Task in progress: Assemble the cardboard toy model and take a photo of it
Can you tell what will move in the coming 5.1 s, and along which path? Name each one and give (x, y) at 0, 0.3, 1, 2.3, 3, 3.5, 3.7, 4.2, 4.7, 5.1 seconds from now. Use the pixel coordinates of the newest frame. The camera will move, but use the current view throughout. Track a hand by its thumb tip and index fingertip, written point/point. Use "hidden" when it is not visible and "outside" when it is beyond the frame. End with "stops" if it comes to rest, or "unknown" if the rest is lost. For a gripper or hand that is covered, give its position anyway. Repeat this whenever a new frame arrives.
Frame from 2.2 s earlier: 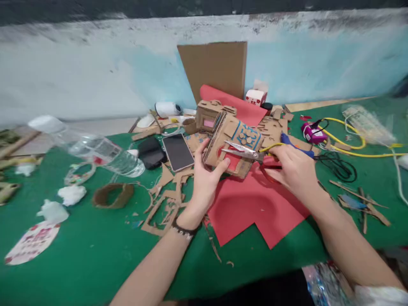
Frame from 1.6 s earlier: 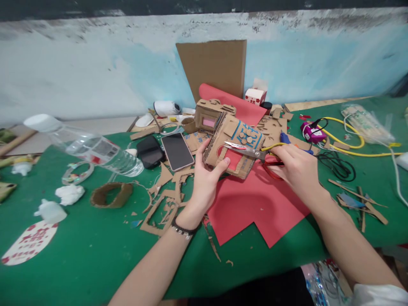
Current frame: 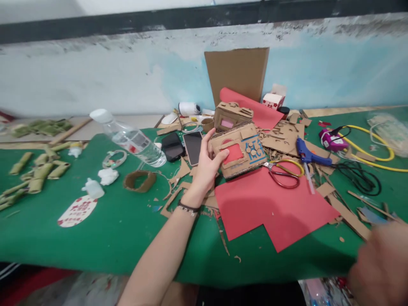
left hand: (230, 150)/(214, 130) (229, 151)/(215, 132) (234, 154)/(220, 131) (245, 159)/(224, 138) (244, 159)/(225, 139) (240, 159)/(224, 137) (239, 158)/(225, 138) (239, 160)/(227, 139) (239, 163)/(228, 139) (240, 163)/(227, 138)

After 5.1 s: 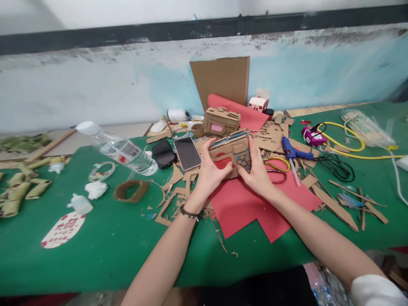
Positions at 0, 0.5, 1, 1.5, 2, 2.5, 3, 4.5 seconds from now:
cardboard toy camera with blue print: (231, 154) (233, 152) (232, 154) (236, 155) (237, 154) (236, 153) (237, 155) (241, 148)
left hand: (231, 163)/(218, 140) (233, 164)/(218, 138) (234, 165)/(216, 136) (234, 168)/(220, 134) (234, 166)/(224, 137) (234, 165)/(227, 140) (232, 160)/(227, 141) (240, 166)/(222, 141)
right hand: (238, 165)/(249, 135) (239, 165)/(250, 135) (240, 166)/(250, 135) (244, 162)/(252, 131) (236, 164)/(256, 132) (235, 164)/(255, 131) (235, 163)/(255, 132) (240, 163)/(268, 129)

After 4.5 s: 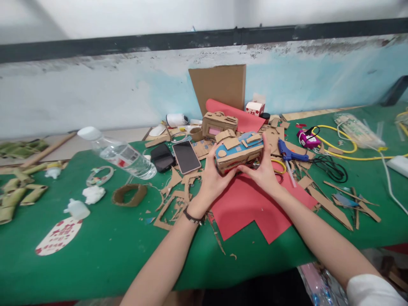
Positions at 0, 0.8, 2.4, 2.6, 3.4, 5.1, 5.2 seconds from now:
cardboard toy camera with blue print: (238, 151) (243, 147) (238, 148) (233, 149) (247, 145) (229, 161) (229, 161)
left hand: (238, 169)/(220, 145) (240, 170)/(226, 147) (225, 156)/(215, 145) (220, 152)/(235, 151) (243, 168)/(222, 146) (220, 157)/(216, 150) unknown

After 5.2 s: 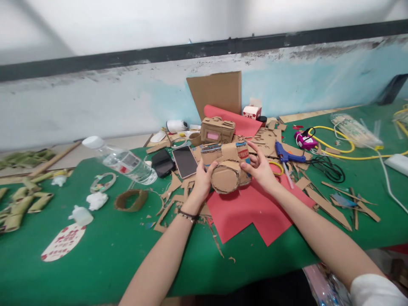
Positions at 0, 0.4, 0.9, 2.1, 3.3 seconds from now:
cardboard toy camera with blue print: (226, 164) (227, 163) (236, 155) (237, 156) (241, 156)
smartphone in pale pink case: (185, 162) (185, 162) (187, 158) (184, 157) (203, 154)
right hand: (241, 164)/(246, 141) (241, 161)/(246, 142) (245, 156)/(254, 140) (245, 156)/(254, 141) (249, 153)/(258, 142)

